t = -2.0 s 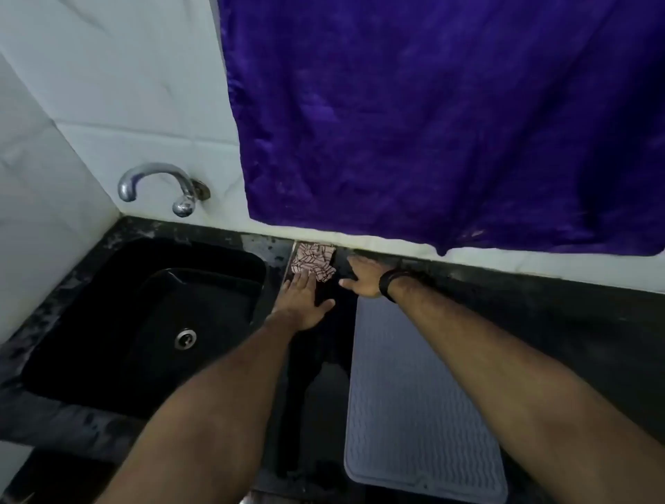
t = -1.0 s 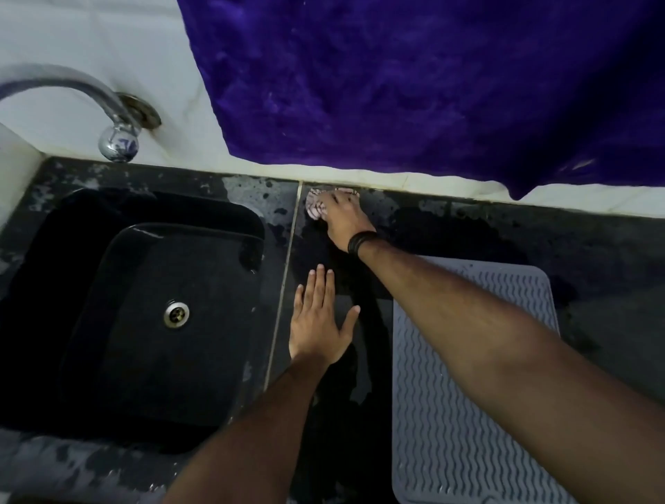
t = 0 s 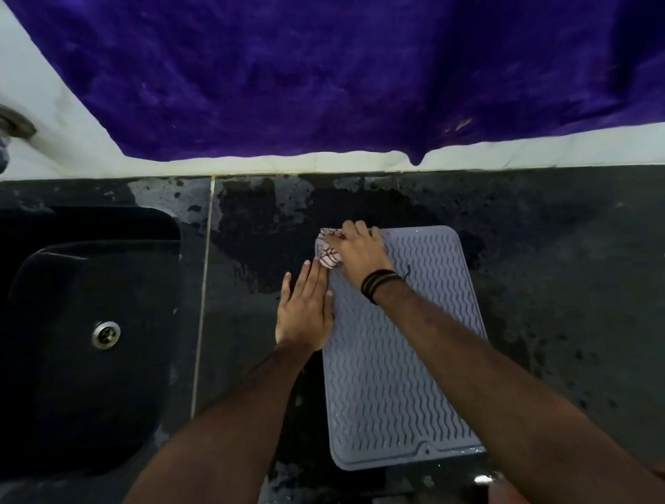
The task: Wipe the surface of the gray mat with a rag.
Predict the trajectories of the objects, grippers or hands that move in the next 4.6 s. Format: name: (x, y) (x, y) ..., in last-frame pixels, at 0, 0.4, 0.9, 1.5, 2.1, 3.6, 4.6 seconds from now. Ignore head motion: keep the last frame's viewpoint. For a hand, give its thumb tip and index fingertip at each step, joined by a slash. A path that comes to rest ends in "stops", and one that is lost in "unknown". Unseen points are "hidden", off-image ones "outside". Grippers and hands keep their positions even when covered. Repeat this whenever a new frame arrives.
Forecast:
pink checkered rag: (338, 247) (383, 246) (381, 246) (361, 267) (346, 276) (380, 240) (373, 278)
right hand: (346, 249)/(330, 231) (376, 255)/(385, 238) (385, 255)/(379, 233) (365, 275)/(356, 248) (352, 283)/(336, 261) (384, 254)/(377, 224) (377, 291)/(370, 259)

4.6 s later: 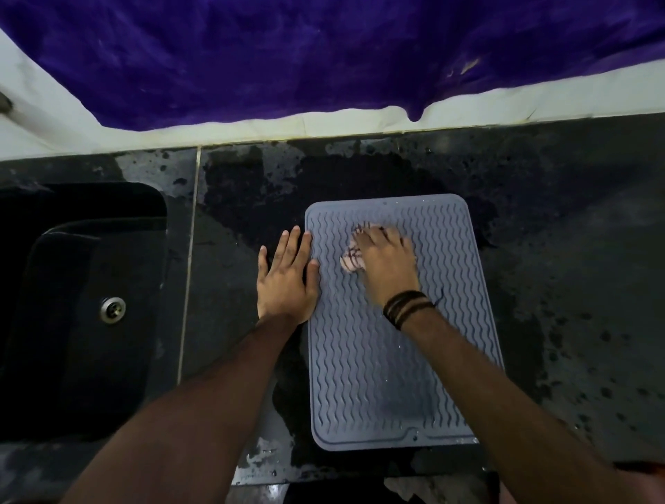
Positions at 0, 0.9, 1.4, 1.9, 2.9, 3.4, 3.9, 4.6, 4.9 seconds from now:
pink checkered rag: (362, 250) (332, 248) (367, 219) (370, 217) (379, 275) (387, 223) (394, 250) (381, 270) (358, 244)
right hand: (369, 266)/(362, 230) (339, 259)/(327, 229) (375, 224)/(366, 200) (370, 240)/(372, 211) (380, 293)/(375, 260) (394, 233)/(388, 203) (396, 265)/(394, 230) (375, 288)/(367, 249) (346, 262)/(335, 226)

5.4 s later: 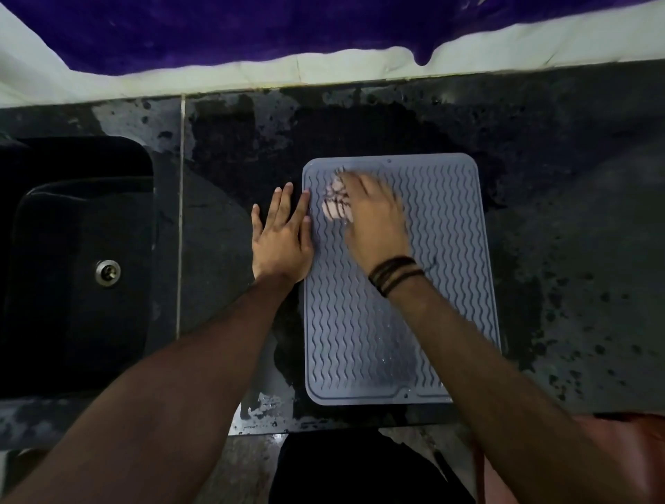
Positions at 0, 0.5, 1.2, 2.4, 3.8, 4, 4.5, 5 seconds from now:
pink checkered rag: (346, 198) (354, 266) (337, 267) (338, 238) (338, 309) (338, 355) (360, 326) (361, 412)
left hand: (304, 218)/(301, 192) (303, 217)/(301, 192) (302, 207)/(312, 181) (306, 212)/(311, 183) (318, 251)/(319, 219) (320, 252)/(320, 220) (322, 255)/(319, 220) (324, 256)/(319, 220)
right hand: (353, 222)/(347, 175) (345, 289)/(332, 254) (332, 298)/(317, 257) (328, 253)/(320, 214) (327, 331)/(318, 293) (331, 379)/(318, 338) (362, 349)/(359, 301) (360, 433)/(341, 393)

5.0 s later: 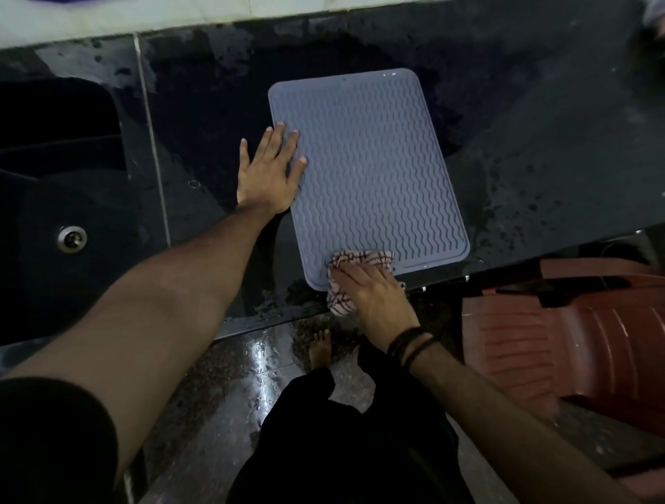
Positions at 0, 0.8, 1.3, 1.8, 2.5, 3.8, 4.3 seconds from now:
pink checkered rag: (356, 279) (351, 265) (338, 259) (370, 185) (385, 205) (381, 224) (366, 193)
left hand: (301, 160)/(291, 133) (302, 161)/(290, 133) (299, 174)/(285, 147) (304, 176)/(286, 146) (308, 175)/(285, 147) (306, 176)/(280, 147) (304, 175)/(279, 147)
right hand: (359, 293)/(337, 270) (352, 285)/(327, 251) (341, 274)/(315, 252) (370, 210)/(358, 169) (386, 225)/(379, 186) (379, 252)/(363, 213) (364, 217)/(363, 175)

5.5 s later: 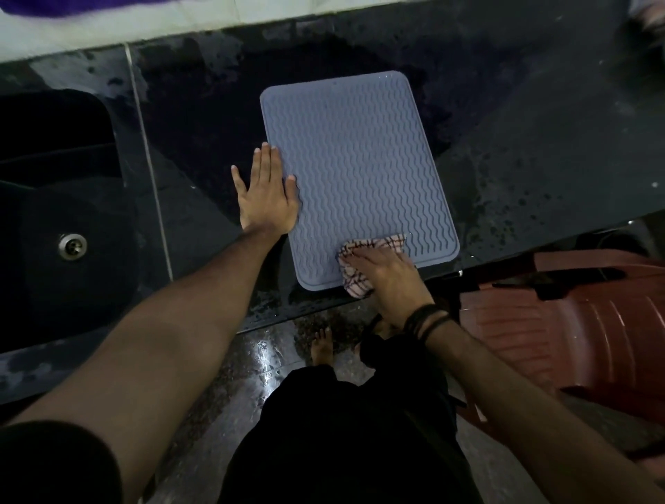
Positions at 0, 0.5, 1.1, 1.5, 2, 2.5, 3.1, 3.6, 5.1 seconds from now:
pink checkered rag: (369, 263) (343, 241) (373, 201) (388, 275) (375, 233) (390, 212) (390, 259) (370, 237) (378, 219)
right hand: (378, 284)/(349, 255) (343, 260)/(323, 228) (378, 224)/(364, 185) (388, 301)/(366, 268) (374, 256)/(357, 221) (393, 231)/(382, 194) (398, 273)/(372, 247) (371, 259)/(349, 228) (372, 246)/(360, 207)

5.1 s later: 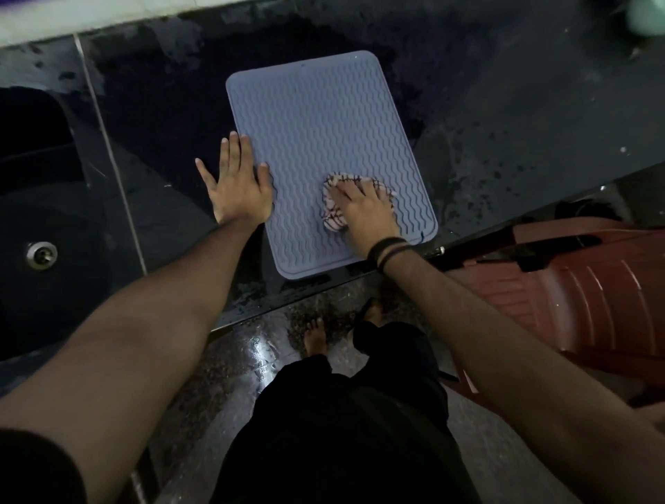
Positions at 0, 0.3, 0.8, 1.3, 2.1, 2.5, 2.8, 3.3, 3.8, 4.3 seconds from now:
pink checkered rag: (354, 202) (375, 246) (348, 212) (334, 197) (328, 207) (351, 257) (361, 189) (376, 248) (320, 199) (282, 138)
left hand: (260, 165)/(240, 139) (259, 163)/(239, 139) (260, 165)/(240, 139) (261, 164)/(241, 138) (260, 164)/(241, 138) (260, 164)/(240, 139) (259, 164)/(241, 138) (259, 164)/(240, 139) (248, 162)/(240, 139) (246, 160)/(238, 135)
right hand: (351, 229)/(336, 190) (374, 257)/(354, 237) (347, 234)/(328, 201) (343, 218)/(324, 184) (322, 230)/(305, 194) (353, 274)/(326, 252) (365, 210)/(350, 175) (383, 258)/(361, 237) (311, 225)/(295, 191) (294, 156)/(274, 122)

